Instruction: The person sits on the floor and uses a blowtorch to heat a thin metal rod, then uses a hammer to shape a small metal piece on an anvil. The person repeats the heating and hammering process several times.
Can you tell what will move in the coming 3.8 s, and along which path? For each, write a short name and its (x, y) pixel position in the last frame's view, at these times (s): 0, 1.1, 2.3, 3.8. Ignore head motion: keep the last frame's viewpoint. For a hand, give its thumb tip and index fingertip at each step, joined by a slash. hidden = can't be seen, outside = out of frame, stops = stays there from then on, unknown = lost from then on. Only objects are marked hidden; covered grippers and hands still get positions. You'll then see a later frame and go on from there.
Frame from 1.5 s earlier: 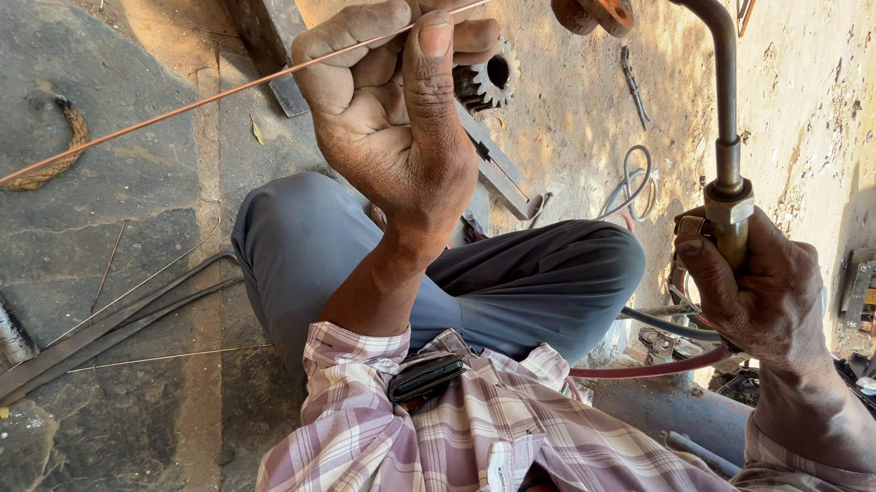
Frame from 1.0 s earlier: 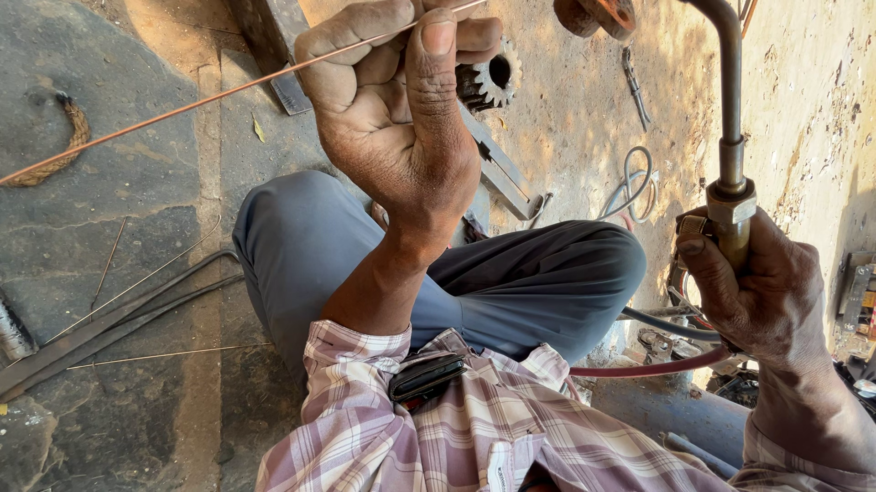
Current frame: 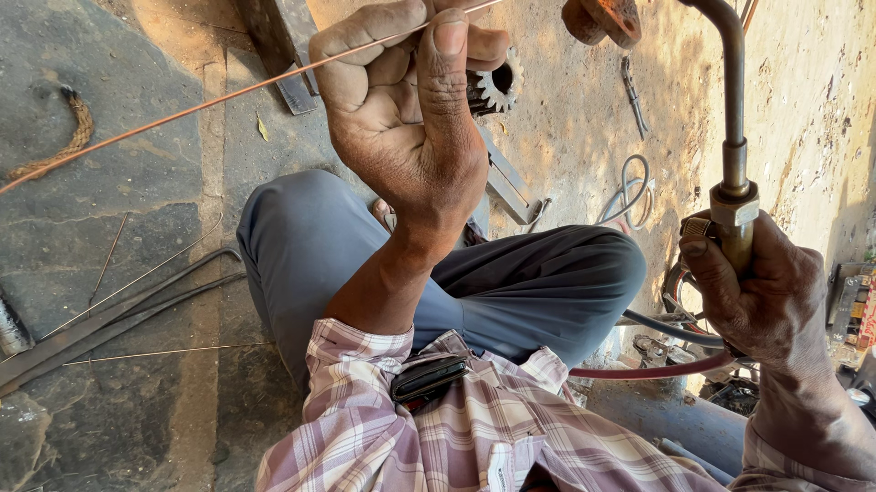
thin copper filler rod: (255, 85) (252, 81) (242, 83) (252, 141)
left hand: (453, 36)/(415, 14) (453, 33)/(419, 24) (456, 34)/(424, 25) (438, 64)/(394, 48)

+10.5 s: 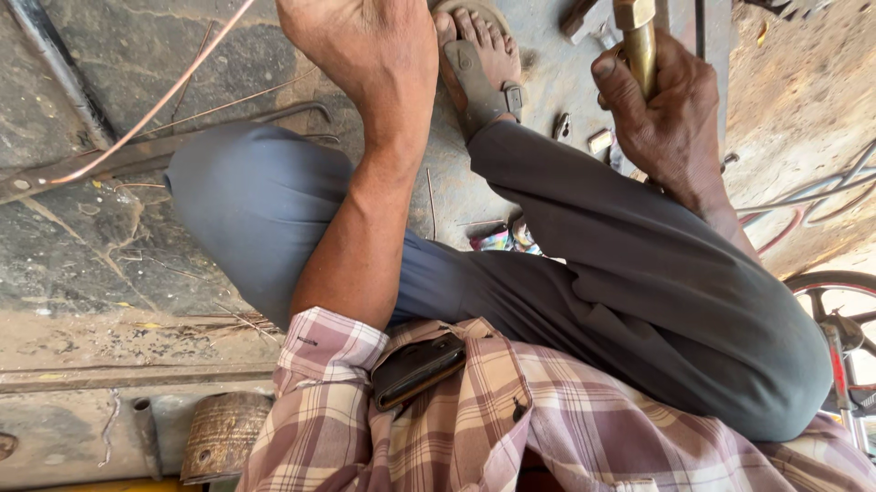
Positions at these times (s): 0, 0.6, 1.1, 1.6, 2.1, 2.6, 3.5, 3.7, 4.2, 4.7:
thin copper filler rod: hidden (196, 58) (203, 51) (210, 49) (213, 47) (215, 48) (220, 56) (220, 58) (221, 67) (221, 72)

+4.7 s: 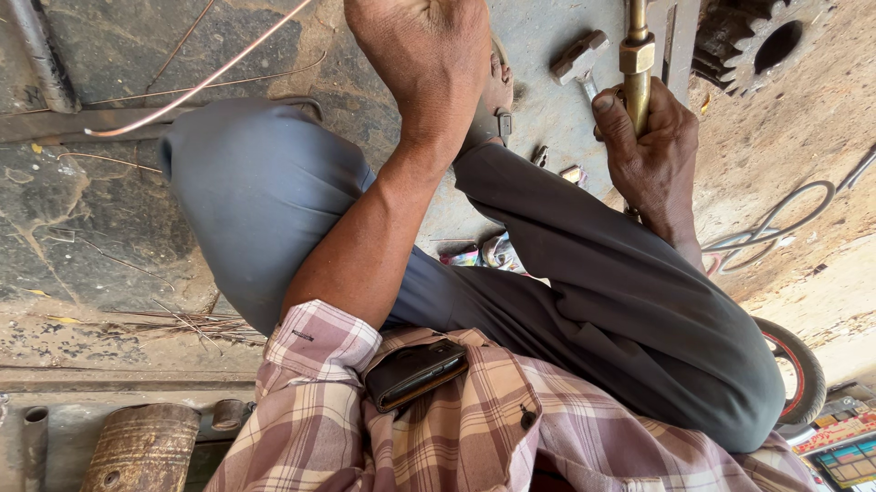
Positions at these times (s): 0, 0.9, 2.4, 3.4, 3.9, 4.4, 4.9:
thin copper filler rod: (253, 45) (261, 45) (281, 32) (424, 70) (430, 65) (433, 63) (444, 55)
brass gas blowtorch: (637, 55) (638, 54) (673, 63) (609, 113) (607, 126) (608, 125) (611, 133)
left hand: outside/(441, 2) outside outside (528, 21)/(513, 10) (524, 21)/(514, 4) stops
right hand: (597, 97)/(607, 112) (597, 97)/(606, 111) (628, 103)/(618, 113) (590, 143)/(581, 160) (578, 162)/(579, 170) (583, 153)/(579, 161) (591, 147)/(581, 158)

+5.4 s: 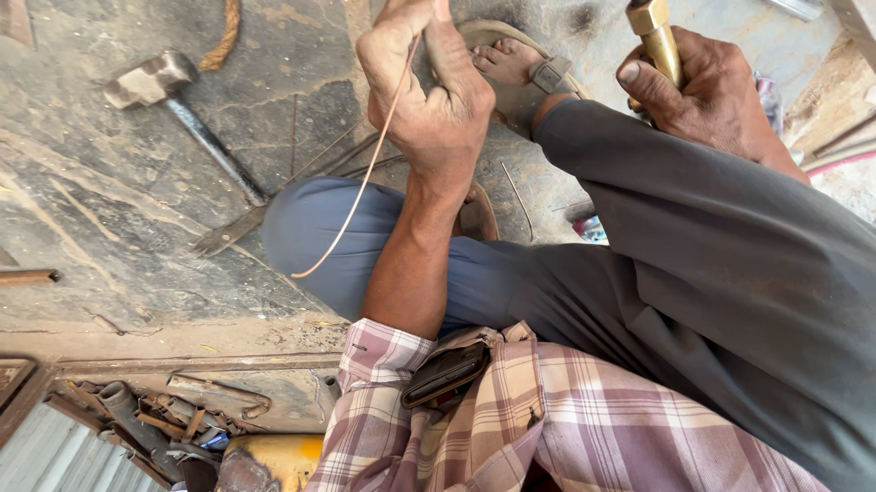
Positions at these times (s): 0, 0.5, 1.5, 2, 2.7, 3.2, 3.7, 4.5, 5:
thin copper filler rod: (386, 123) (342, 119) (309, 65) (274, 73) (325, 58) (298, 58) (345, 110) (326, 120) (334, 125)
brass gas blowtorch: (649, 16) (668, 16) (611, 8) outside (661, 20) (680, 16) (643, 14) stops
left hand: (441, 17)/(422, 17) (410, 28)/(376, 33) (343, 0)/(323, 14) (280, 28)/(275, 62) (348, 3)/(331, 20) (327, 36)/(301, 48) (401, 31)/(382, 34) (393, 35)/(375, 38) (392, 35)/(374, 36)
right hand: (622, 72)/(632, 86) (638, 70)/(644, 81) (580, 31)/(604, 48) (581, 38)/(585, 23) (622, 23)/(631, 41) (649, 91)/(661, 72) (617, 75)/(626, 80) stops

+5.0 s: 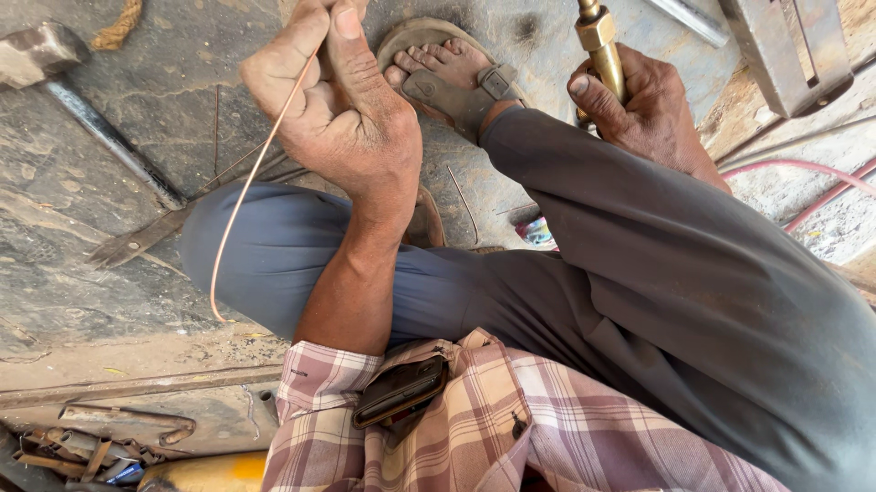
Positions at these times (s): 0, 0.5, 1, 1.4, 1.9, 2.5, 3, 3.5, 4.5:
thin copper filler rod: (275, 128) (279, 124) (281, 118) (283, 118) (283, 119) (281, 123) (297, 111) (294, 114) (305, 118)
brass gas blowtorch: (595, 31) (597, 32) (597, 32) (599, 32) (598, 31) (606, 73) (599, 34) stops
left hand: (344, 30)/(322, 29) (349, 27)/(330, 29) (351, 26)/(333, 26) (354, 26)/(336, 27) (356, 25)/(339, 22) (355, 35)/(345, 38) (362, 29)/(346, 28) (361, 32)/(345, 26) (367, 32)/(354, 26)

